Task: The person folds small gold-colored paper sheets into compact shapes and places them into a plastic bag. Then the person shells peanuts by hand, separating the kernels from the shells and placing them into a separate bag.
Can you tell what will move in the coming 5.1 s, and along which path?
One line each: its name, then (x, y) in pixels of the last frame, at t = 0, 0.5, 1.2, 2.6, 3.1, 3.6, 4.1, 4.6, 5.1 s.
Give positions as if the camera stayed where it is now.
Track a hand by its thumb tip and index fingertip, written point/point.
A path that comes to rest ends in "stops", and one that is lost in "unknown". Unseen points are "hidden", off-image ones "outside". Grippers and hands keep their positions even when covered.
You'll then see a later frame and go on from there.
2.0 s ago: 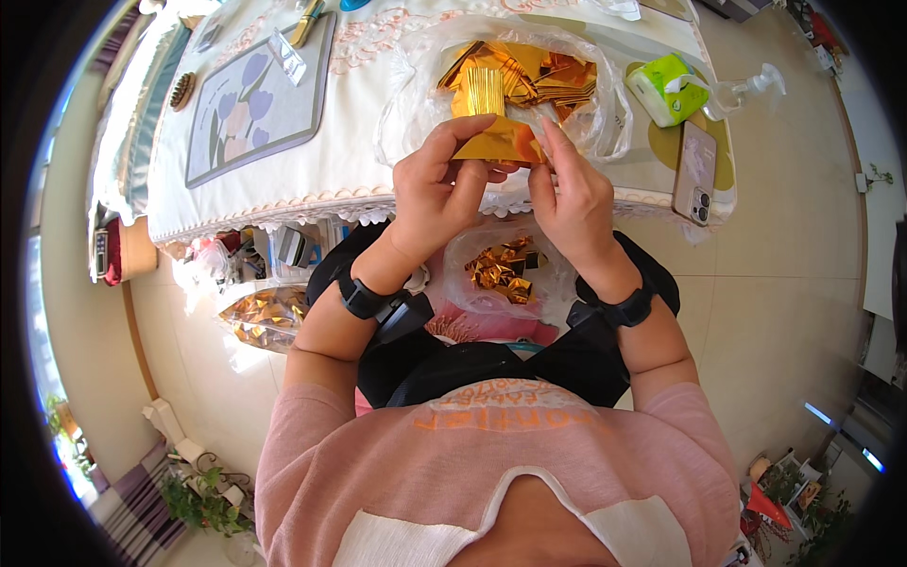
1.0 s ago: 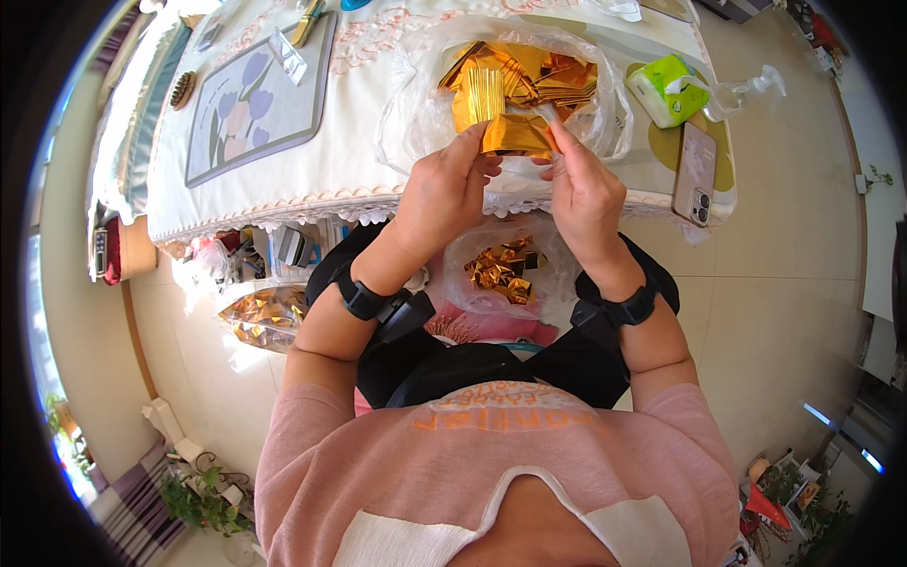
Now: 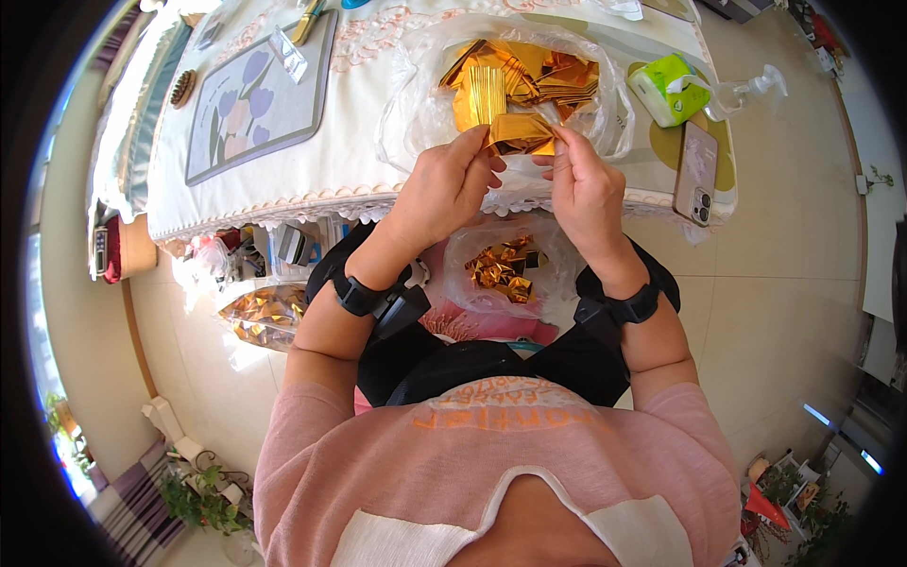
gold paper sheet: (520, 135) (511, 136) (511, 138) (531, 251) (531, 251) (531, 251) hidden hidden hidden
gold paper sheet: hidden hidden hidden hidden (463, 100) (452, 84) (535, 134) (518, 146) (509, 146)
left hand: (479, 150)/(492, 131) (475, 154)/(485, 144) (472, 153)/(485, 153) (476, 130)/(464, 108) (471, 133)/(453, 118) (444, 117)/(443, 96) (501, 173)/(516, 144) (507, 160)/(512, 140) (491, 155)/(502, 116)
right hand: (556, 150)/(553, 129) (548, 154)/(544, 130) (542, 163)/(541, 135) (538, 222)/(513, 200) (508, 216)/(509, 195) (514, 180)/(517, 147) (516, 162)/(534, 108) (513, 174)/(520, 116) (514, 176)/(527, 119)

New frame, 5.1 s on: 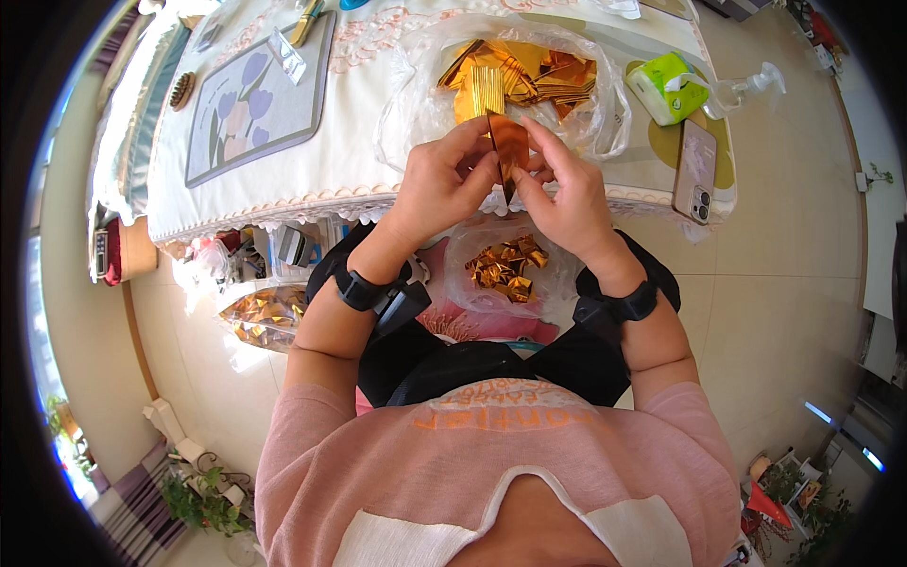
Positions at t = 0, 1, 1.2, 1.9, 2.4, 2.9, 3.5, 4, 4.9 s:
gold paper sheet: (509, 147) (518, 133) stops
left hand: (491, 157)/(502, 118) (479, 145)/(484, 118) (482, 145)/(482, 114) (481, 156)/(482, 122) (473, 154)/(476, 127) (475, 156)/(480, 133) (470, 157)/(479, 140) (464, 157)/(479, 143) (468, 160)/(477, 154)
right hand: (514, 177)/(527, 120) (557, 155)/(557, 109) (552, 154)/(555, 112) (552, 160)/(553, 118) (551, 160)/(552, 124) (553, 157)/(545, 125) stops

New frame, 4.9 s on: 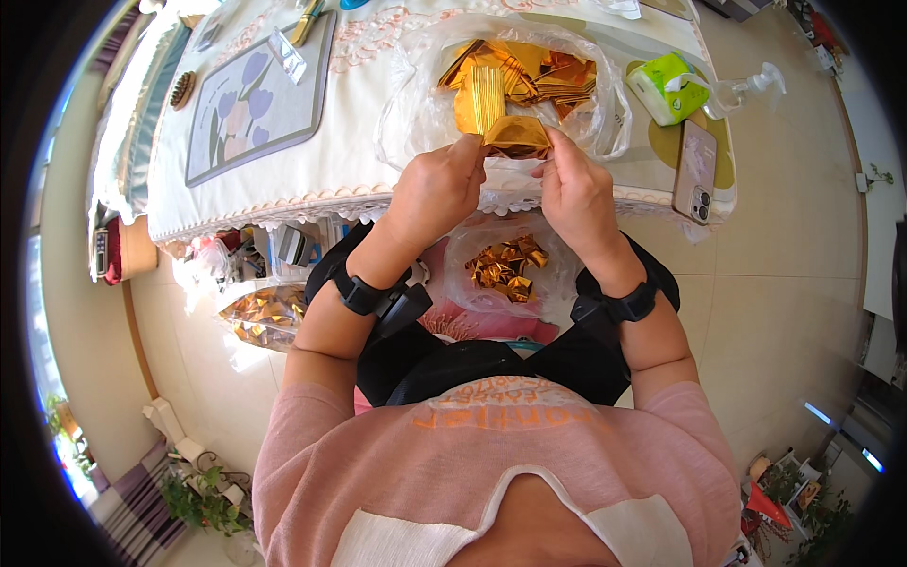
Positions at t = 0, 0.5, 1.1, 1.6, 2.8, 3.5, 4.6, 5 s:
gold paper sheet: hidden hidden (466, 110) (465, 109) (518, 143) (508, 137) stops
left hand: (469, 160)/(477, 153) (472, 133)/(465, 126) (480, 131)/(458, 110) (464, 131)/(452, 99) (517, 171)/(511, 131) (505, 158)/(510, 131) (502, 164)/(509, 162) (507, 161)/(517, 140)
right hand: (550, 160)/(546, 129) (554, 159)/(550, 126) (525, 223)/(504, 200) (512, 215)/(501, 193) (513, 176)/(521, 112) (507, 171)/(518, 111) (516, 167)/(521, 112) (535, 164)/(531, 115)

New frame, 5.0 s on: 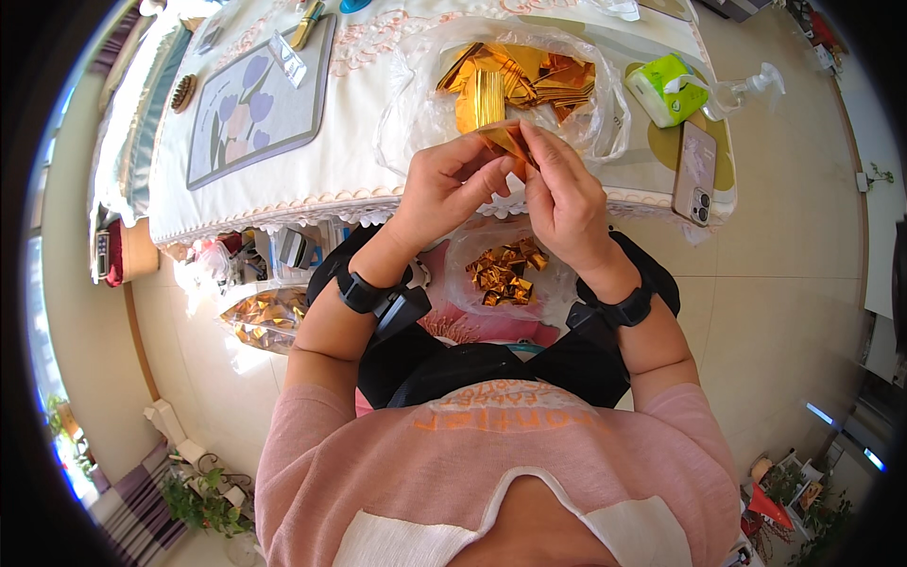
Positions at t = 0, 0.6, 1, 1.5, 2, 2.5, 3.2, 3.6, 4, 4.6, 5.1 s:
gold paper sheet: (509, 145) (513, 133) (516, 138) (514, 135) (507, 133) (510, 135) (518, 219) hidden hidden hidden hidden
gold paper sheet: hidden hidden hidden hidden hidden hidden hidden (468, 113) (469, 115) (528, 150) (527, 161)
left hand: (506, 164)/(515, 143) (471, 151)/(482, 113) (477, 157)/(484, 120) (463, 158)/(477, 128) (461, 153)/(472, 127) (466, 162)/(480, 136) (457, 123)/(457, 100) (476, 133)/(457, 101) (463, 133)/(453, 102) (503, 178)/(524, 141) (505, 187)/(533, 145)
right hand: (533, 167)/(529, 119) (549, 160)/(555, 114) (554, 160)/(555, 117) (550, 164)/(550, 128) (546, 160)/(546, 123) (545, 164)/(543, 127) (556, 195)/(531, 170) (532, 197)/(518, 177) (530, 196)/(516, 172) (507, 172)/(546, 102) (501, 183)/(537, 104)

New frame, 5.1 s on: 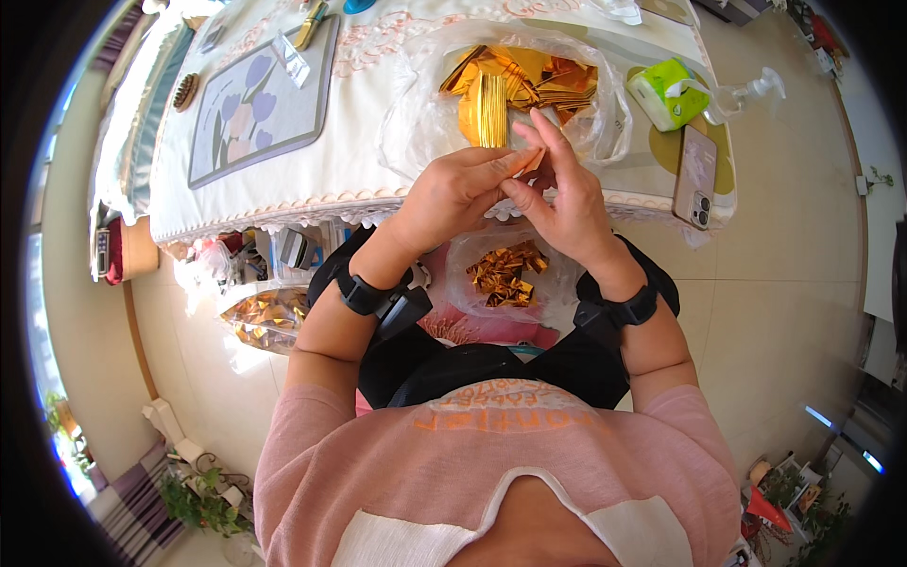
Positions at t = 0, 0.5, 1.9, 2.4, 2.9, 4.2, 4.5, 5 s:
gold paper sheet: (530, 164) (535, 169) (532, 169) (532, 170) (524, 158) (520, 139) stops
left hand: (508, 189)/(536, 149) (488, 187)/(524, 166) (496, 198)/(517, 179) (501, 195)/(517, 177) (510, 175)/(510, 157) (474, 153)/(484, 127) (476, 156)/(481, 149) (472, 162)/(477, 154)
right hand: (504, 185)/(541, 108) (510, 184)/(540, 109) (508, 186)/(533, 115) (511, 187)/(535, 112) (526, 170)/(547, 112) (559, 161)/(563, 118) (547, 164)/(550, 124) (550, 162)/(549, 133)

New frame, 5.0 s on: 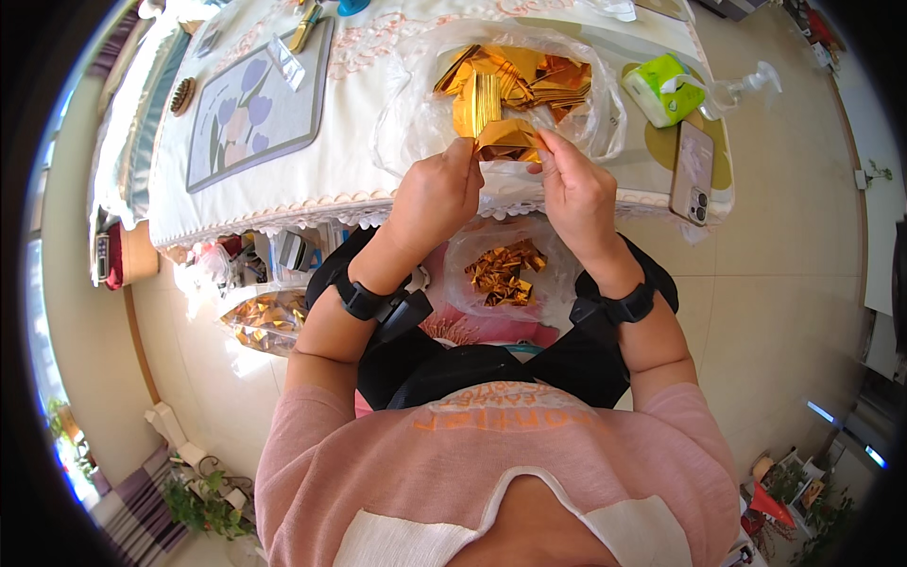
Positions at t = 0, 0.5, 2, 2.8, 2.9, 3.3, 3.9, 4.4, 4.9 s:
gold paper sheet: hidden hidden (473, 107) (535, 137) (533, 138) (531, 139) (522, 144) (507, 143) (503, 144)
left hand: (467, 161)/(472, 154) (479, 170)/(467, 174) (466, 136)/(448, 103) (513, 178)/(524, 142) (512, 180)/(523, 146) (511, 183)/(521, 157) (504, 181)/(516, 158) (515, 165)/(502, 114) (490, 155)/(503, 115)
right hand: (544, 160)/(543, 131) (545, 164)/(540, 137) (508, 217)/(510, 179) (511, 162)/(523, 117) (511, 164)/(521, 118) (511, 166)/(520, 128) (508, 166)/(518, 131) (509, 167)/(523, 127) (523, 163)/(530, 123)

